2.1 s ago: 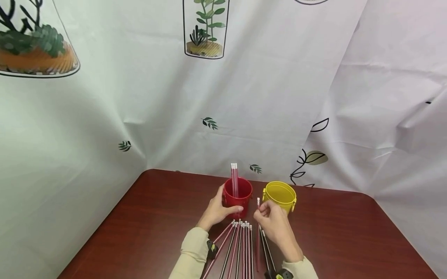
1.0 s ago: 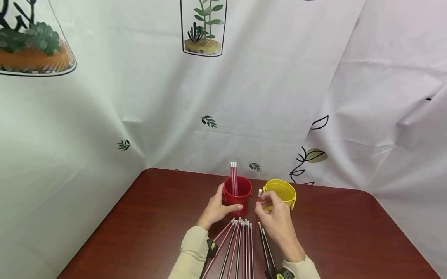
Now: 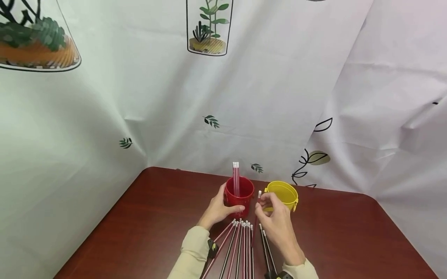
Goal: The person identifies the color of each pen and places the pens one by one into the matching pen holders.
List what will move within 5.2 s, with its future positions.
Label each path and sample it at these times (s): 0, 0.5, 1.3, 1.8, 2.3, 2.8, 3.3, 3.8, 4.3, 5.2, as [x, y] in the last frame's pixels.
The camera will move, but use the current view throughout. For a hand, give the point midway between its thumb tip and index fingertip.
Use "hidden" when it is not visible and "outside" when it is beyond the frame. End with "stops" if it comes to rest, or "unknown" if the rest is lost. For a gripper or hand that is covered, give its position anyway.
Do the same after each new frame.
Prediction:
red pencil with white eraser: [256, 222] [251, 220] [248, 181] [240, 177] [238, 188] [235, 195] [234, 196] [225, 191] stops
right hand: [256, 205] [255, 203] [256, 164] [251, 159] [246, 171] [242, 182] [241, 188] [244, 193] [247, 209] [248, 238]

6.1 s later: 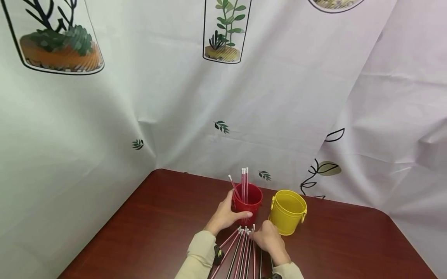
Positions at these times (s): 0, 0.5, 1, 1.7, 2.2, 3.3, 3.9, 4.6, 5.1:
red pencil with white eraser: [254, 257] [254, 251] [254, 246] [255, 235] [253, 231] [252, 207] [258, 182] [255, 185] [250, 194]
right hand: [253, 241] [252, 234] [253, 227] [254, 212] [253, 210] [254, 191] [262, 166] [256, 169] [251, 178]

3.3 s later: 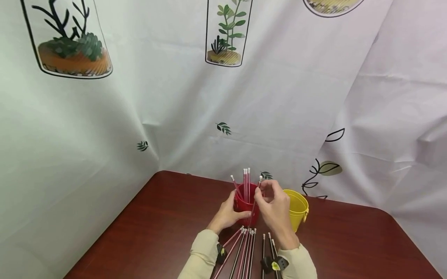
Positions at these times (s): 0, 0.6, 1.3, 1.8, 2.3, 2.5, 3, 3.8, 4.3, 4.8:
red pencil with white eraser: [254, 204] [259, 179] [256, 182] [252, 191] [249, 197] [248, 198] [247, 199] [240, 191] stops
right hand: [256, 189] [263, 165] [258, 167] [253, 177] [250, 186] [249, 188] [248, 191] [251, 196] [250, 219] [250, 240]

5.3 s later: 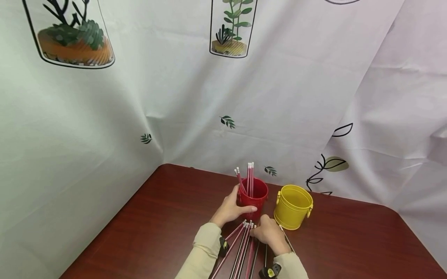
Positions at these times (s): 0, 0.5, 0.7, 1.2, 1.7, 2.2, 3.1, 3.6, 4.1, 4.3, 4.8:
red pencil with white eraser: [251, 253] [250, 253] [250, 253] [251, 251] [250, 246] [251, 238] [251, 221] [251, 217] [252, 214] [253, 207] [255, 192]
right hand: [253, 236] [254, 237] [254, 237] [252, 233] [251, 227] [251, 215] [247, 206] [249, 203] [250, 199] [251, 192] [255, 174]

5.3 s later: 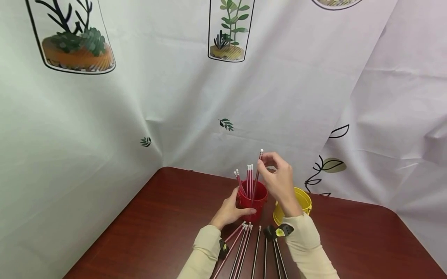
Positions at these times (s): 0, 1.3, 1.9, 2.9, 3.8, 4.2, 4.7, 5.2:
red pencil with white eraser: [257, 176] [253, 189] [250, 194] [245, 189] stops
right hand: [257, 161] [252, 177] [248, 187] [251, 190] [244, 212] [243, 228] [247, 236] [247, 236]

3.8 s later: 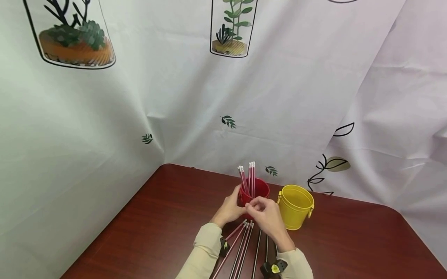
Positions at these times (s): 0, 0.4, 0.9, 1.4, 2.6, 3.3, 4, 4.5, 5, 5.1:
red pencil with white eraser: [241, 251] [241, 251] [241, 251] [243, 254] [244, 248] [245, 237] [248, 220] [248, 217] [247, 215] [247, 214]
right hand: [245, 210] [245, 227] [248, 235] [248, 235] [244, 231] [247, 219] [247, 208] unknown

